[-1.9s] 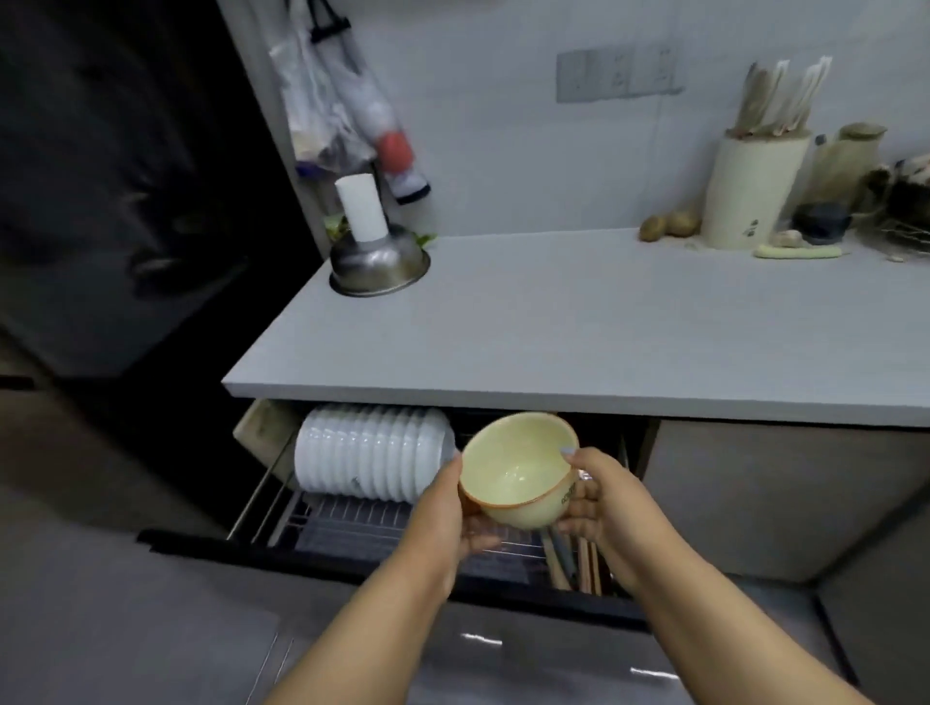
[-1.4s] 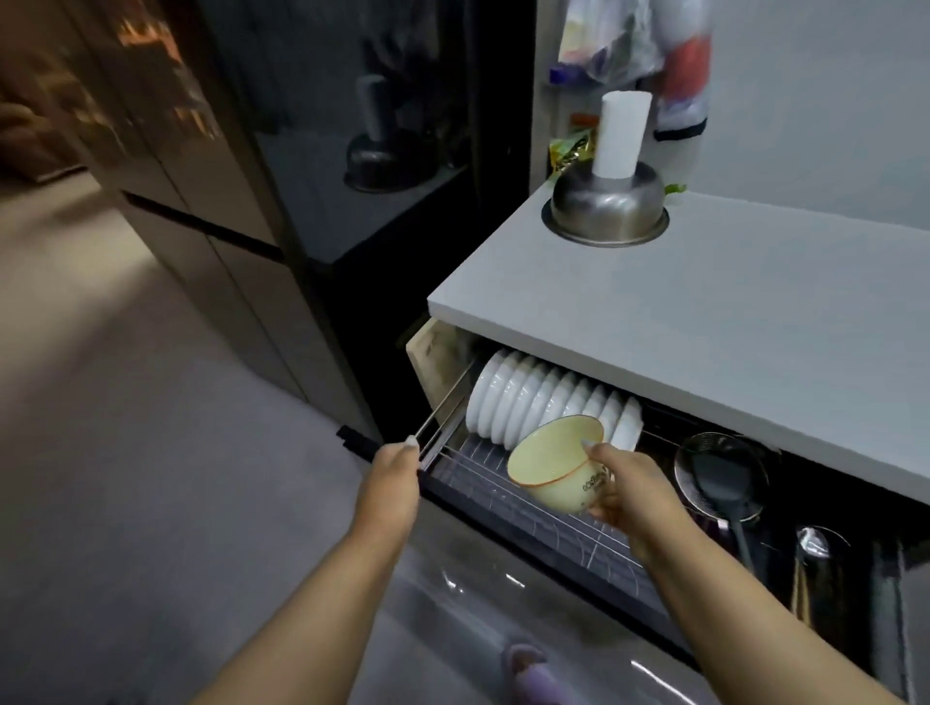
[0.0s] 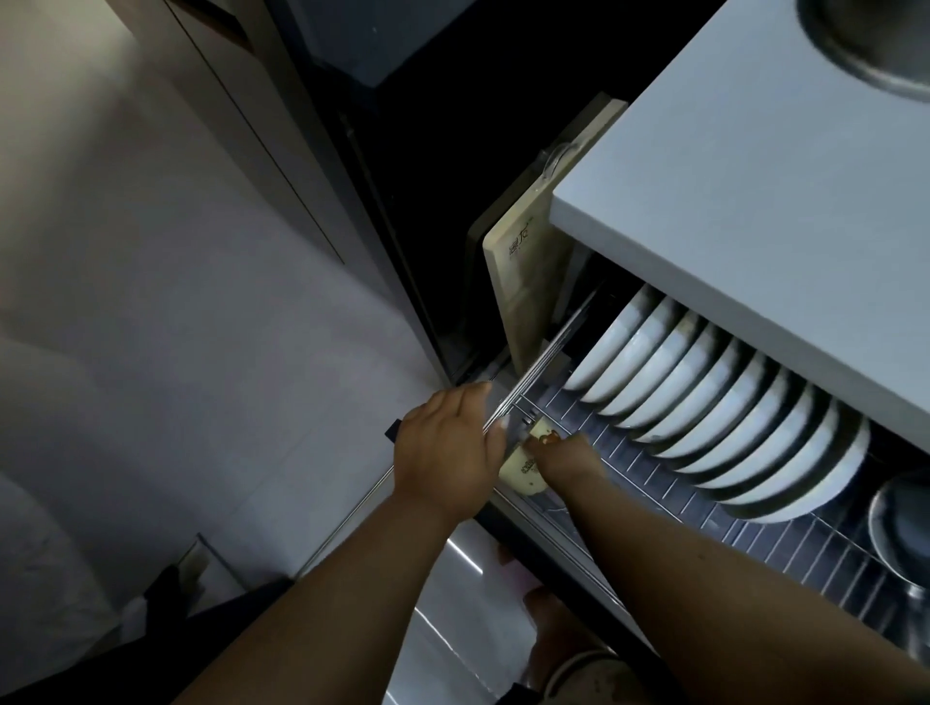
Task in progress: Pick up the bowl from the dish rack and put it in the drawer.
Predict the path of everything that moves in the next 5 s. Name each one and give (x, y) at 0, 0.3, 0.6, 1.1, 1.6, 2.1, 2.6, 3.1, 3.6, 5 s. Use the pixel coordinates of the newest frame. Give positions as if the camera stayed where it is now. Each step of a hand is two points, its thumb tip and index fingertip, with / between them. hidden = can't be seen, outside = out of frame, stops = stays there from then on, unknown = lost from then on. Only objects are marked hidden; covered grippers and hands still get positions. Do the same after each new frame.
left hand: (500, 416)/(484, 391) (522, 430)/(503, 410) (641, 532)/(615, 472) outside unknown
right hand: (520, 430)/(556, 446) (599, 413)/(598, 439) (755, 491)/(752, 509) outside unknown

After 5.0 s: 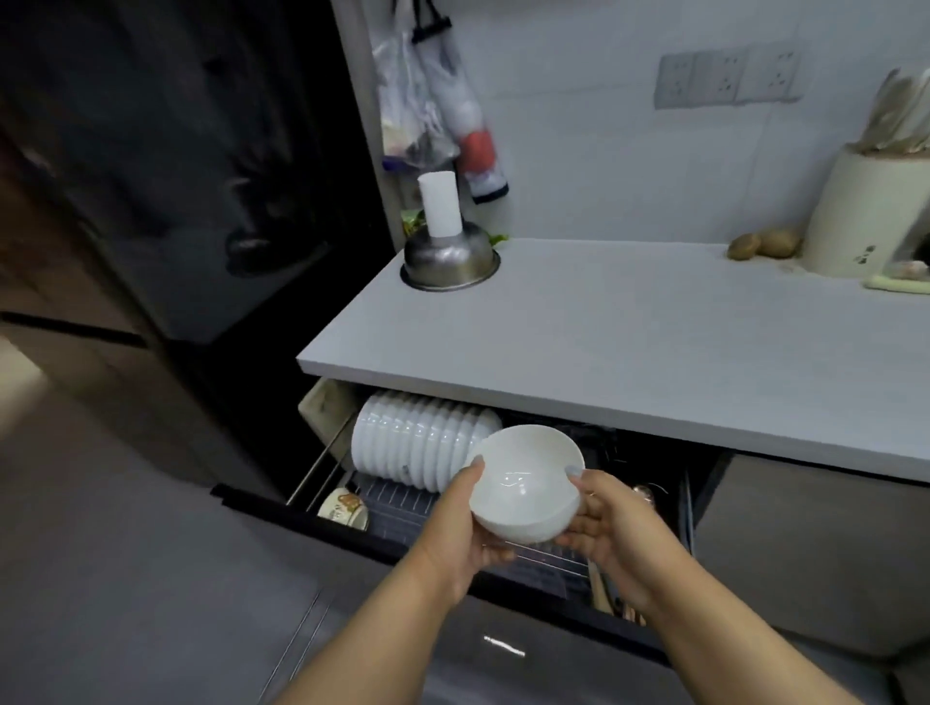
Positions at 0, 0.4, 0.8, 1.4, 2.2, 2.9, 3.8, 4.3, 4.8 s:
white ceramic bowl: (526, 483) (419, 477) (387, 478) (372, 519) (358, 526) (360, 514) stops
left hand: (484, 460)/(511, 476) (312, 487)/(330, 494) (270, 486)/(281, 497) (305, 480)/(301, 467) (305, 482)/(302, 476) (366, 488)/(362, 472) (733, 537)/(720, 528) outside outside
right hand: (565, 476)/(549, 480) (439, 455)/(437, 469) (393, 457)/(405, 467) (348, 496)/(390, 499) (345, 498)/(369, 508) (406, 450)/(414, 457) (863, 521)/(868, 535) outside outside

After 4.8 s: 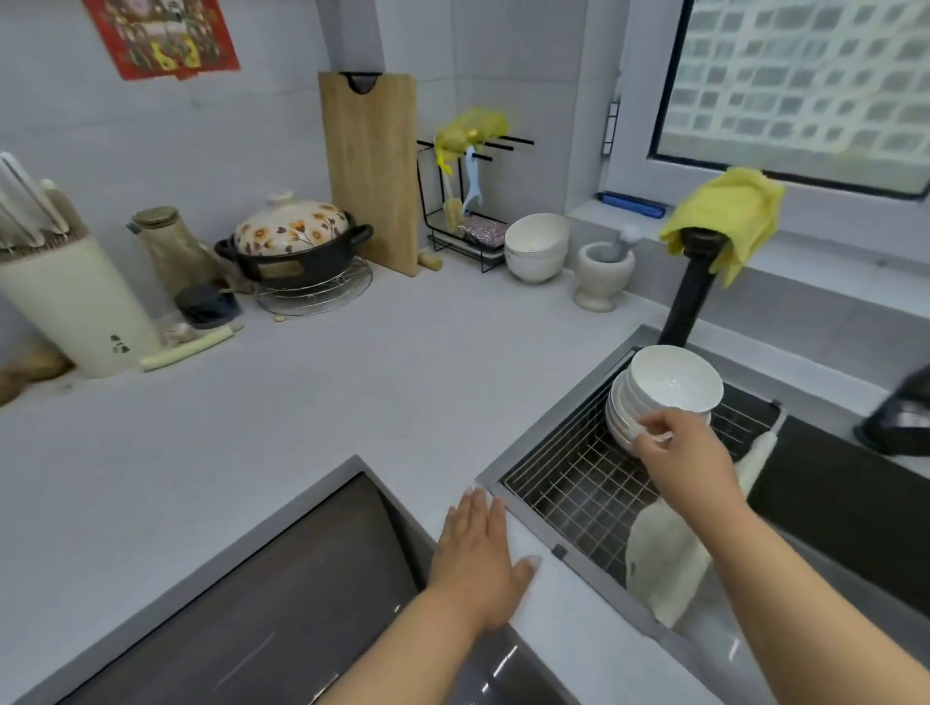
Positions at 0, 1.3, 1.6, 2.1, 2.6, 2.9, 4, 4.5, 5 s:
white ceramic bowl: (674, 384) (520, 440) (329, 549) outside hidden hidden outside outside outside
left hand: (542, 544)/(496, 485) (434, 453)/(451, 475) (286, 551)/(318, 539) outside unknown
right hand: (636, 429)/(638, 420) (525, 490)/(549, 470) (330, 619)/(362, 595) outside unknown

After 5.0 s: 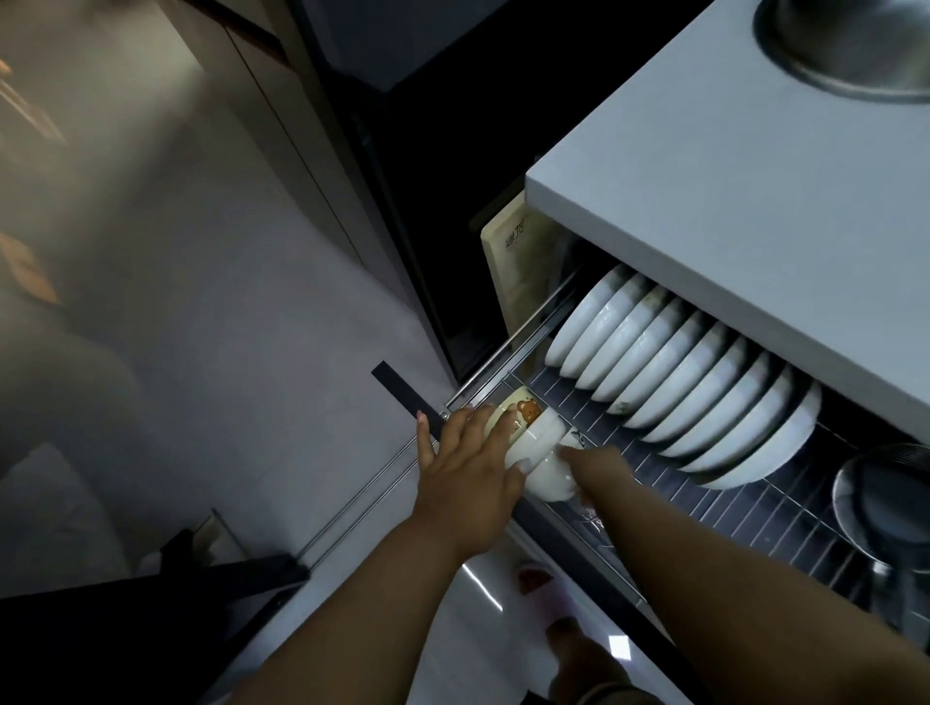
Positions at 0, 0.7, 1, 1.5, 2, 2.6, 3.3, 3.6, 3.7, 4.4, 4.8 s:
left hand: (522, 457)/(511, 401) (666, 571)/(625, 494) outside/(805, 630) outside unknown
right hand: (550, 447)/(576, 462) (798, 564)/(813, 598) outside outside unknown

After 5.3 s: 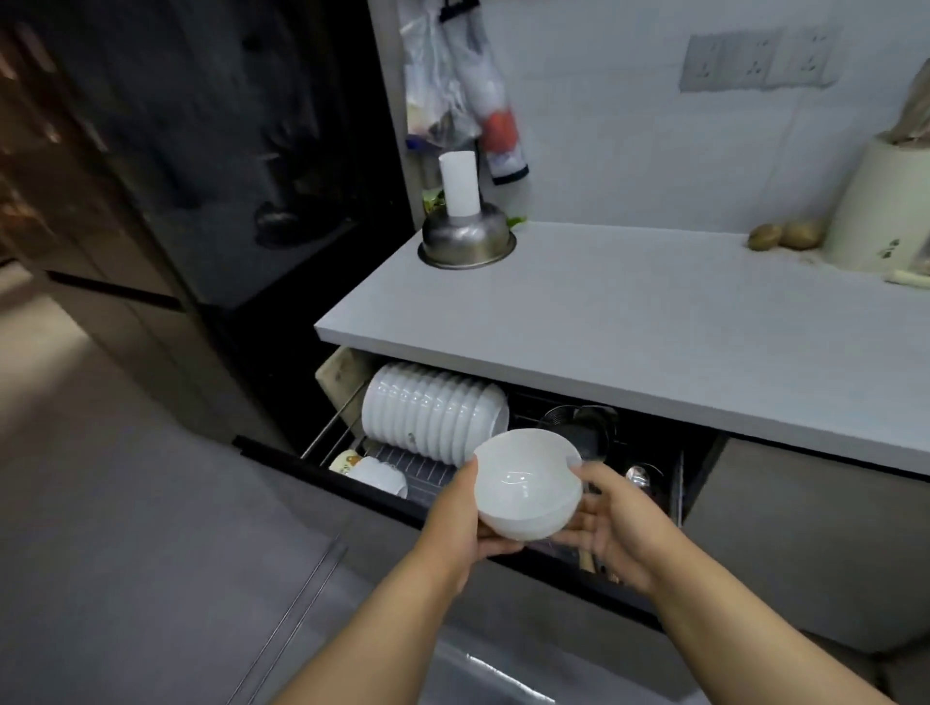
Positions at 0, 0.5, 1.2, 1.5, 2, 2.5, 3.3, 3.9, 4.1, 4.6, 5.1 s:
white ceramic bowl: (526, 483) (448, 447) (419, 485) (411, 498) stops
left hand: (476, 453)/(505, 465) (344, 477)/(350, 483) (345, 454)/(321, 438) (340, 454)/(330, 443) (339, 463)/(332, 452) (351, 459)/(335, 448) (513, 492)/(497, 470) (843, 529)/(808, 489) outside outside outside
right hand: (565, 470)/(547, 476) (472, 430)/(469, 440) (407, 470)/(430, 483) (392, 477)/(427, 491) (379, 483)/(423, 486) (411, 441)/(419, 453) (616, 460)/(623, 466) outside outside outside outside

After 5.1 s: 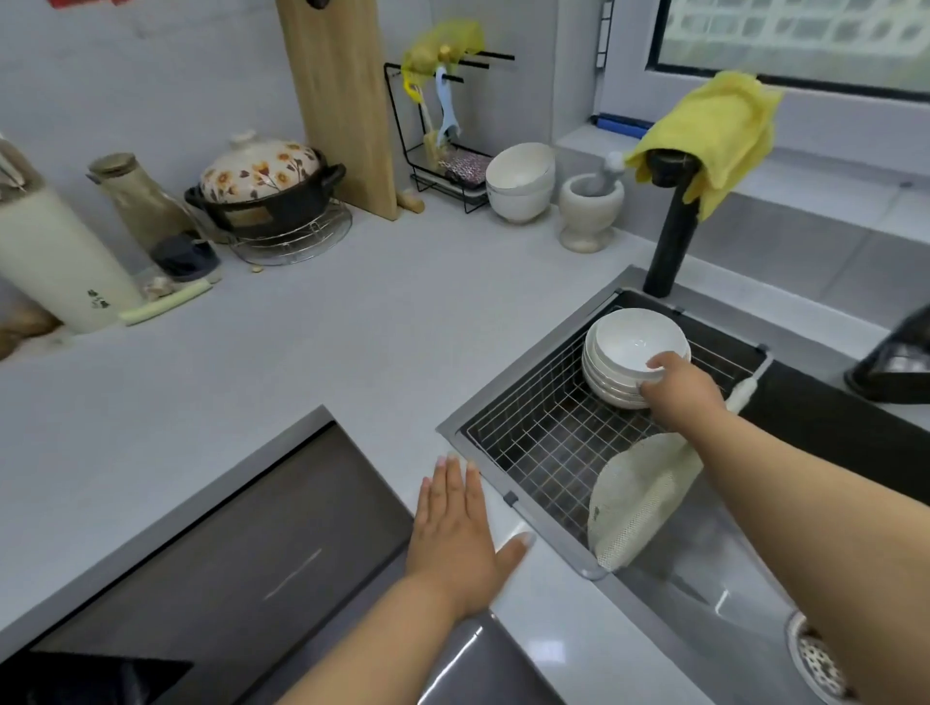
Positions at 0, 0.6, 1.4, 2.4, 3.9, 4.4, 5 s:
white ceramic bowl: (641, 343) (635, 315) outside hidden outside outside outside
left hand: (531, 532)/(471, 460) (511, 525)/(466, 459) outside unknown
right hand: (651, 385)/(652, 363) (640, 342)/(637, 345) outside unknown

